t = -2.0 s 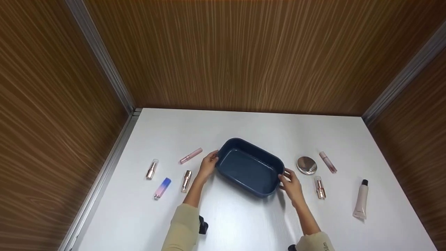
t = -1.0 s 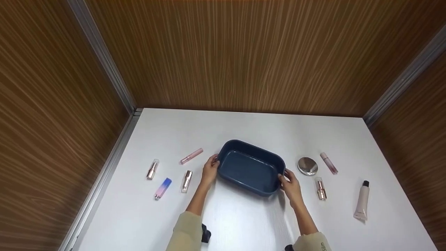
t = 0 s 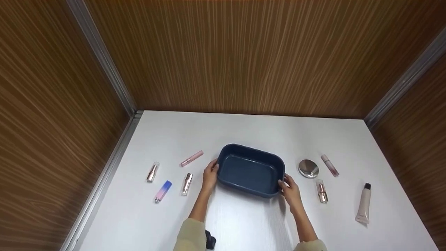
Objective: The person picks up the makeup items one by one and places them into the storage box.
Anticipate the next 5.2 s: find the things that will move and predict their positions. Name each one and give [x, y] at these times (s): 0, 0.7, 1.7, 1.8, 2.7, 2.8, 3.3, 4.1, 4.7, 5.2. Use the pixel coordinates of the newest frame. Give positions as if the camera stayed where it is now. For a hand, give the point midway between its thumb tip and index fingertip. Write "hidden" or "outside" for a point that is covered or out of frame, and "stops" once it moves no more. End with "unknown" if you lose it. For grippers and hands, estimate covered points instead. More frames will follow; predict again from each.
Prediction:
left hand: [221, 161] [220, 164] [220, 166] [220, 166] [220, 169] stops

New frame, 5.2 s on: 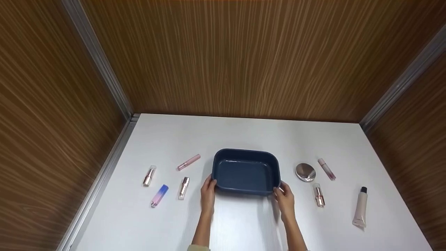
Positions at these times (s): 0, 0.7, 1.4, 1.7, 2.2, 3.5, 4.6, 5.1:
left hand: [217, 176] [217, 174] [217, 174] [217, 174] [217, 166] [225, 162] stops
right hand: [281, 183] [282, 181] [283, 180] [283, 179] [282, 180] [283, 179] [292, 176] [294, 176]

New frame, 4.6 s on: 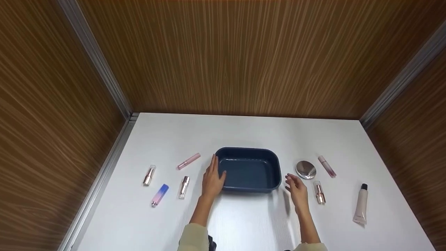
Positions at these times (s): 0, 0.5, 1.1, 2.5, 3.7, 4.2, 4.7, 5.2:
right hand: [292, 174] [294, 174] [302, 171] [320, 167] [316, 164] [314, 164] [313, 166] [312, 168]

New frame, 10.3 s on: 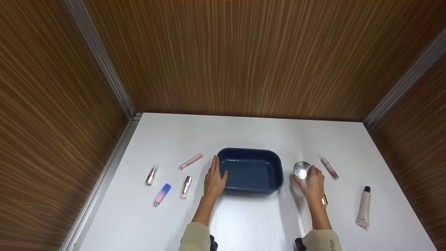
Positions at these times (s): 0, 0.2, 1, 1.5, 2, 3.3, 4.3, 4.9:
round silver makeup compact: [302, 170] [301, 171] [295, 169] [291, 169] [285, 169] [275, 168] [272, 168] [269, 168]
right hand: [306, 170] [305, 170] [300, 168] [296, 168] [290, 169] [280, 168] [277, 167] [273, 167]

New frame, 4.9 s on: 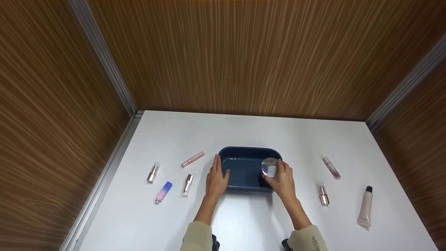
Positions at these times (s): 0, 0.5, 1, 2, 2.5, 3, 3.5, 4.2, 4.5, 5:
round silver makeup compact: [270, 167] [268, 167] [266, 168] [265, 168] [264, 171] [265, 175] stops
right hand: [275, 166] [272, 166] [271, 166] [269, 167] [269, 167] [271, 167] [273, 166] [280, 164] [286, 162] [299, 164]

